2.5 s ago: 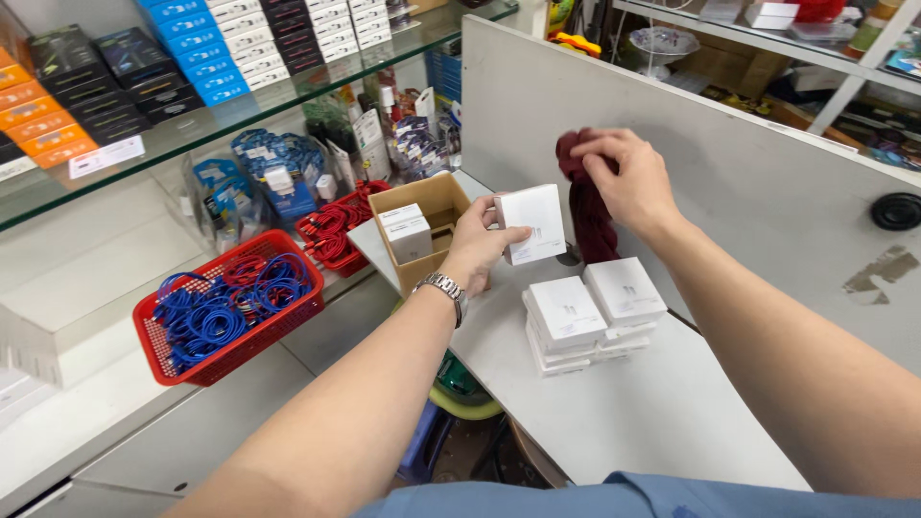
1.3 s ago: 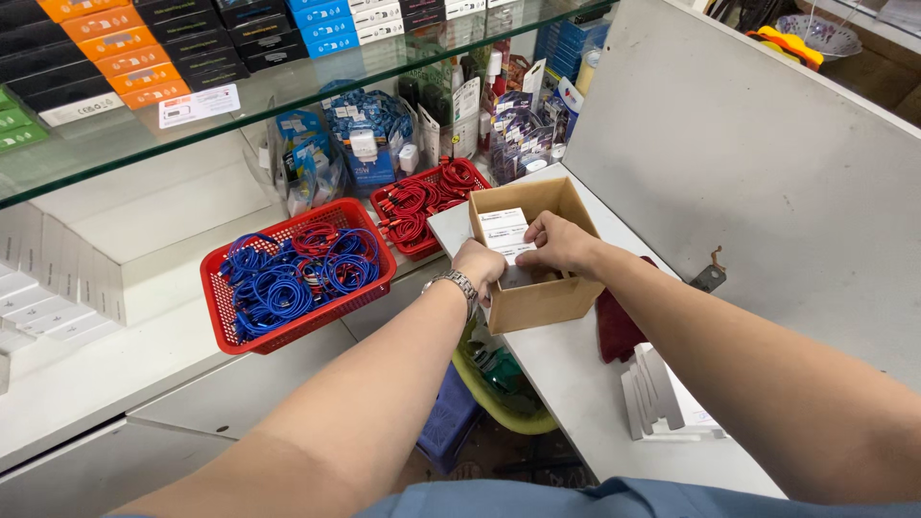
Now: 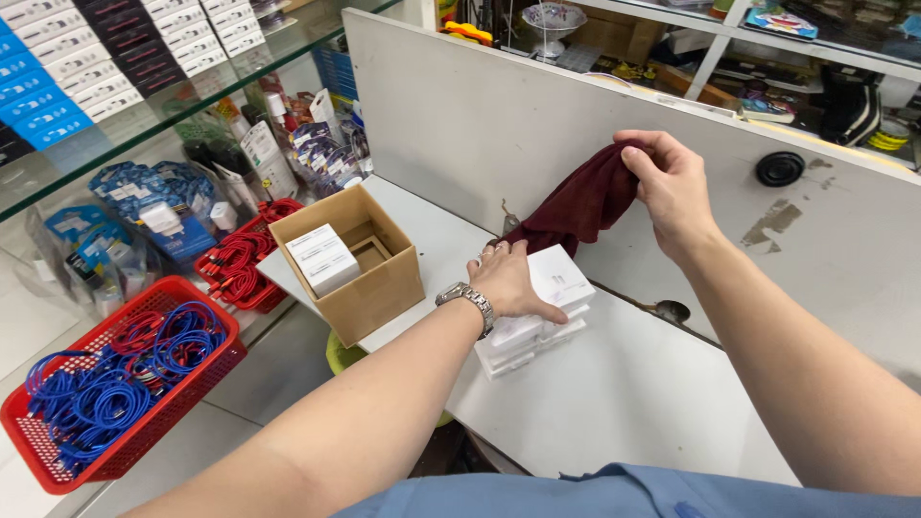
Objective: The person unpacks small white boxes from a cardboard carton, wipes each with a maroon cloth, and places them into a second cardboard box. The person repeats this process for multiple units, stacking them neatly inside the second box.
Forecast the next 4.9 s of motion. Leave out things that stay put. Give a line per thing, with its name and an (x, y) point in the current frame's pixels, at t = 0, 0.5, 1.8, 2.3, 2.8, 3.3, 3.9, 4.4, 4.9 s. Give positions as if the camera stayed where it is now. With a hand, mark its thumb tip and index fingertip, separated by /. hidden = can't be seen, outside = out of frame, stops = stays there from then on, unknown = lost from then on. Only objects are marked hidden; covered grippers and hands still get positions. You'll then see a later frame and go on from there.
maroon cloth: (583, 201) (564, 252) (604, 298) (608, 309) (633, 270) (631, 258) (593, 271) (615, 343) (615, 343)
small white charger box: (558, 276) (558, 276) (558, 276) (564, 277) (587, 257) (599, 229) (563, 224) (522, 219) (326, 236)
left hand: (557, 328)/(518, 251) (555, 326)/(516, 265) (554, 325)/(505, 216) (560, 319)/(529, 246) (601, 257)/(584, 218) (588, 211)/(567, 196) (531, 216)/(540, 218) (516, 203)/(507, 191) (285, 207)/(296, 211)
right hand: (622, 152)/(612, 142) (558, 271)/(551, 257) (597, 260)/(598, 252) (616, 265)/(615, 269) (661, 209)/(648, 204) (670, 199)/(642, 201) (616, 271)/(609, 238) (547, 193)/(539, 169) (356, 225)/(346, 204)

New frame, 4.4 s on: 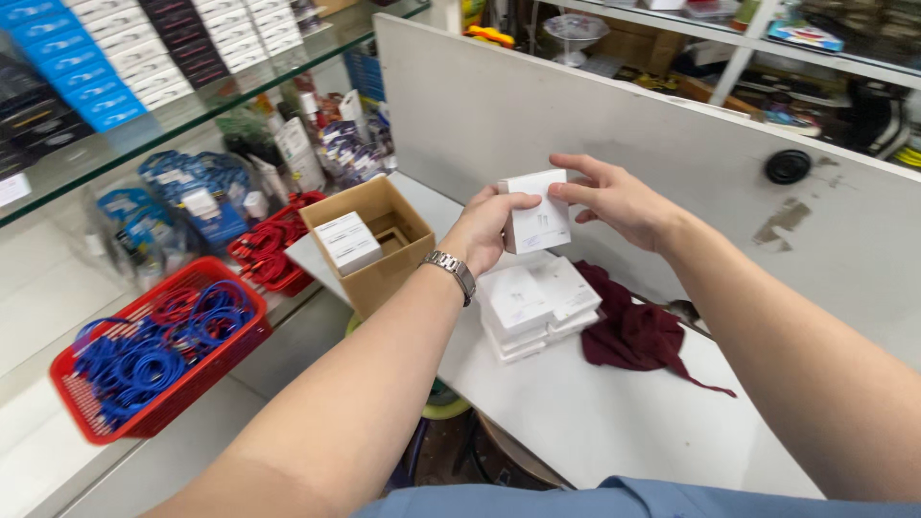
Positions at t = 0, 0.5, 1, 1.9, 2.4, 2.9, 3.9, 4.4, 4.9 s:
maroon cloth: (633, 331) (633, 331) (633, 331) (633, 331) (633, 331) (633, 331) (633, 331) (613, 328) (675, 286)
open cardboard box: (368, 245) (379, 250) (389, 251) (394, 243) (382, 246) stops
small white charger box: (537, 211) (354, 219) (371, 261) stops
small white charger box: (517, 298) (517, 298) (517, 298) (517, 298) (517, 298) (517, 298) (529, 256) (593, 242) (632, 244)
left hand: (532, 198)/(523, 188) (314, 194)/(323, 199) (380, 263)/(372, 263) (378, 277)/(372, 267) (380, 212)/(335, 182) (535, 253)/(527, 250) (506, 234)/(476, 242) (596, 244)/(576, 225) (646, 267)/(635, 243)
right hand: (562, 188)/(554, 167) (380, 212)/(371, 192) (394, 268)/(387, 250) (369, 257)/(365, 254) (388, 191)/(392, 196) (566, 229)/(566, 237) (534, 228)/(534, 225) (623, 346)/(634, 326) (661, 213)/(667, 218)

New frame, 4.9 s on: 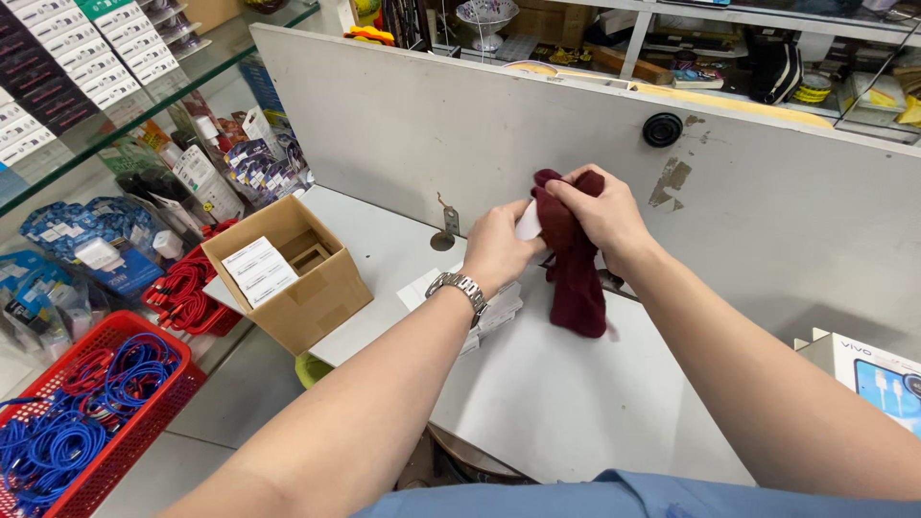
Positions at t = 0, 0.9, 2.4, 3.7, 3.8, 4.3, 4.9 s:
maroon cloth: (573, 256) (569, 284) (338, 251) stops
small white charger box: (530, 222) (507, 218) (275, 209) (273, 205) (275, 206) (278, 209) (283, 210)
left hand: (549, 242)/(537, 219) (466, 203)/(495, 210) (326, 276)/(284, 241) (321, 265)/(284, 237) (318, 265)/(283, 238) (316, 265)/(299, 237) (321, 262)/(297, 242)
right hand: (550, 187)/(560, 189) (573, 215)/(583, 211) (294, 211)/(284, 181) (292, 202)/(273, 184) (296, 205)/(274, 187) (300, 206)/(271, 192) (314, 209)/(289, 193)

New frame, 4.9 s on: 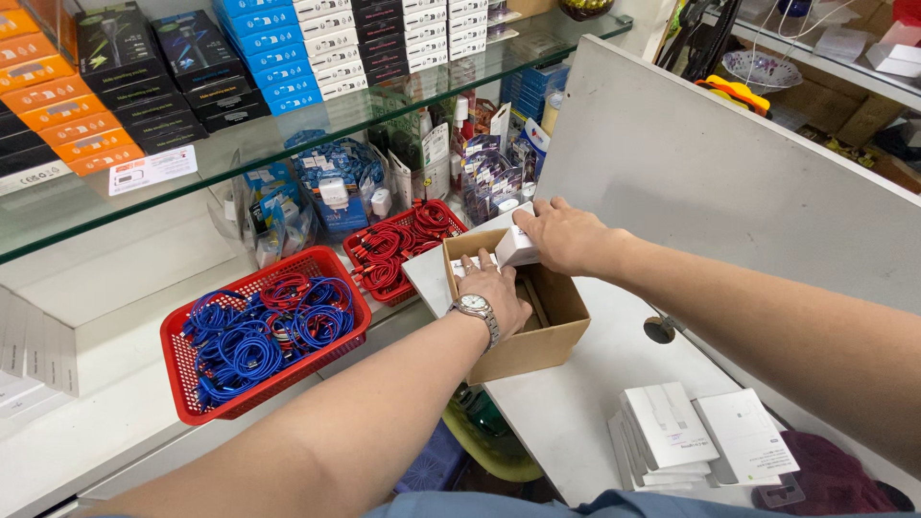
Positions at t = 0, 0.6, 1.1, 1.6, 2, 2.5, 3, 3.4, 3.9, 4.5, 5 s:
open cardboard box: (517, 307) (517, 307) (517, 307) (517, 307) (517, 307) (509, 296) (509, 297) (508, 296) (512, 296) (504, 297) (486, 301)
left hand: (520, 303)/(500, 268) (528, 310)/(514, 269) (530, 321)/(517, 273) (526, 323)/(515, 288) (524, 318)/(512, 269) (464, 271)/(462, 213) (466, 283)/(470, 232) (464, 279)/(471, 241) (469, 267)/(476, 239) (458, 286)/(480, 223) (593, 267)/(594, 245)
right hand: (546, 252)/(527, 224) (532, 267)/(524, 237) (521, 260)/(523, 239) (505, 252)/(500, 264) (518, 256)/(506, 268) (509, 305)/(512, 292) (478, 286)/(483, 290) (474, 287)/(475, 291) (473, 279)/(472, 284) (471, 298)/(484, 302) (613, 266)/(598, 286)

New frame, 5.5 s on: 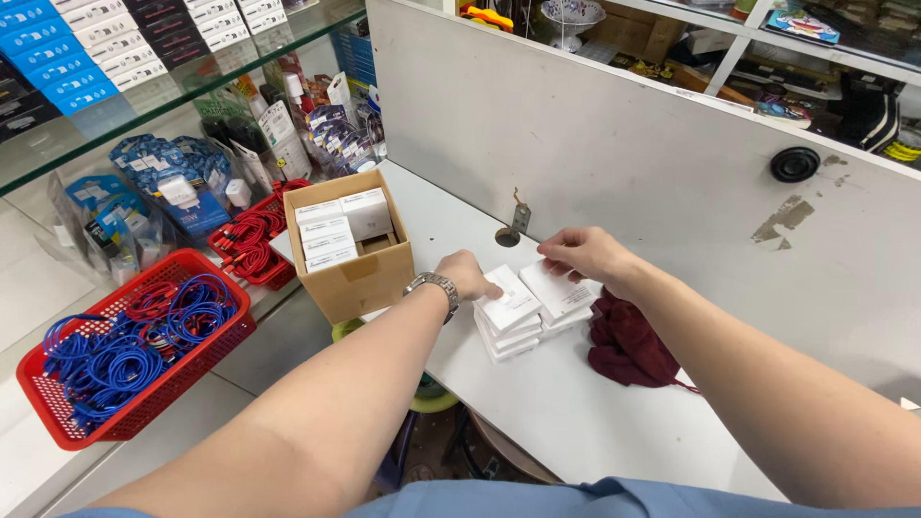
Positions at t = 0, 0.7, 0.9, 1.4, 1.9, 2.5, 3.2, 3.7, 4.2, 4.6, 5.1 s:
maroon cloth: (630, 342) (636, 288) (631, 259) (641, 366) stops
open cardboard box: (350, 248) (350, 248) (350, 248) (350, 248) (357, 248) (364, 240) (369, 238) (367, 238) (365, 241) (349, 242) (349, 242)
flat white cable box: (507, 298) (524, 233) (586, 223) (607, 248) (400, 186) (328, 220) (319, 237) (327, 252) stops
left hand: (497, 297)/(475, 285) (495, 223)/(503, 228) (563, 216)/(574, 220) (587, 233)/(582, 235) (338, 222)/(303, 186) (324, 260)/(289, 210) (325, 225)/(326, 249) (332, 260)/(340, 258) (327, 218)/(274, 201) (429, 214)/(416, 215) (573, 312)/(525, 239)
right hand: (548, 250)/(547, 255) (669, 259)/(680, 254) (651, 227)/(657, 213) (657, 243)/(661, 243) (425, 166)/(419, 152) (363, 208)/(358, 199) (337, 221)/(343, 231) (359, 255)/(370, 248) (359, 227)/(367, 223) (466, 199)/(467, 203) (626, 339)/(648, 308)

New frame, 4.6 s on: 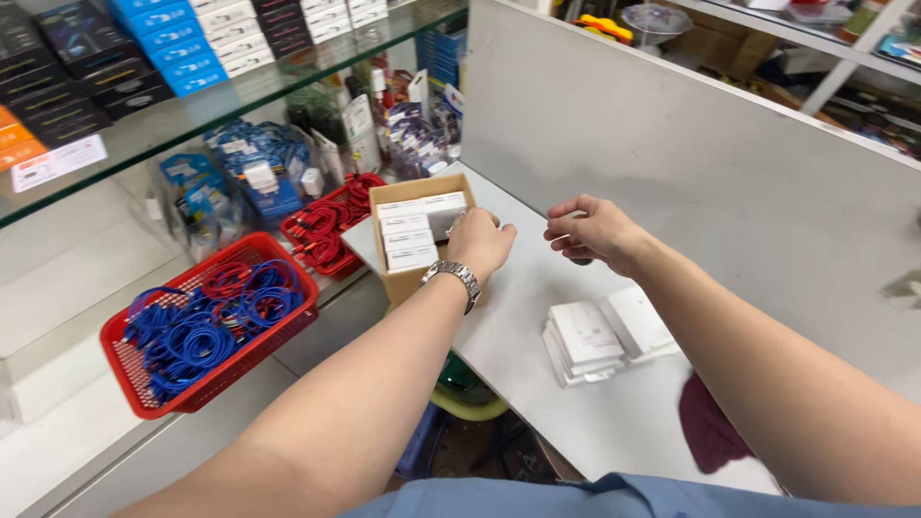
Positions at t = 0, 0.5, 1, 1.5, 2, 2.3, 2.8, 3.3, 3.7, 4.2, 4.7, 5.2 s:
maroon cloth: (709, 426) (717, 409) (768, 307) (748, 290) (744, 291) (705, 300) (688, 316) (692, 305) (722, 318) (767, 328) (738, 412) (738, 412)
small white charger box: (639, 319) (648, 316) (672, 287) (694, 303) (645, 294) (637, 305) (646, 289) (641, 285) (680, 300) (669, 277) (612, 250) (459, 182)
left hand: (510, 229)/(495, 228) (655, 349)/(606, 264) (681, 257)/(653, 281) (697, 266)/(683, 311) (652, 300)/(616, 241) (646, 306)/(640, 280) (661, 300)/(651, 274) (657, 248)/(624, 269) (699, 287)/(687, 291) (664, 253)/(664, 262) (606, 240)/(575, 223) (449, 179)/(441, 151)
right hand: (555, 219)/(553, 223) (701, 382)/(728, 351) (811, 285)/(794, 272) (745, 250)/(755, 235) (737, 258)/(730, 238) (678, 271)/(667, 254) (684, 254)/(661, 257) (699, 243)/(664, 251) (722, 260)/(701, 264) (752, 291)/(762, 280) (646, 233)/(631, 210) (478, 177)/(469, 155)

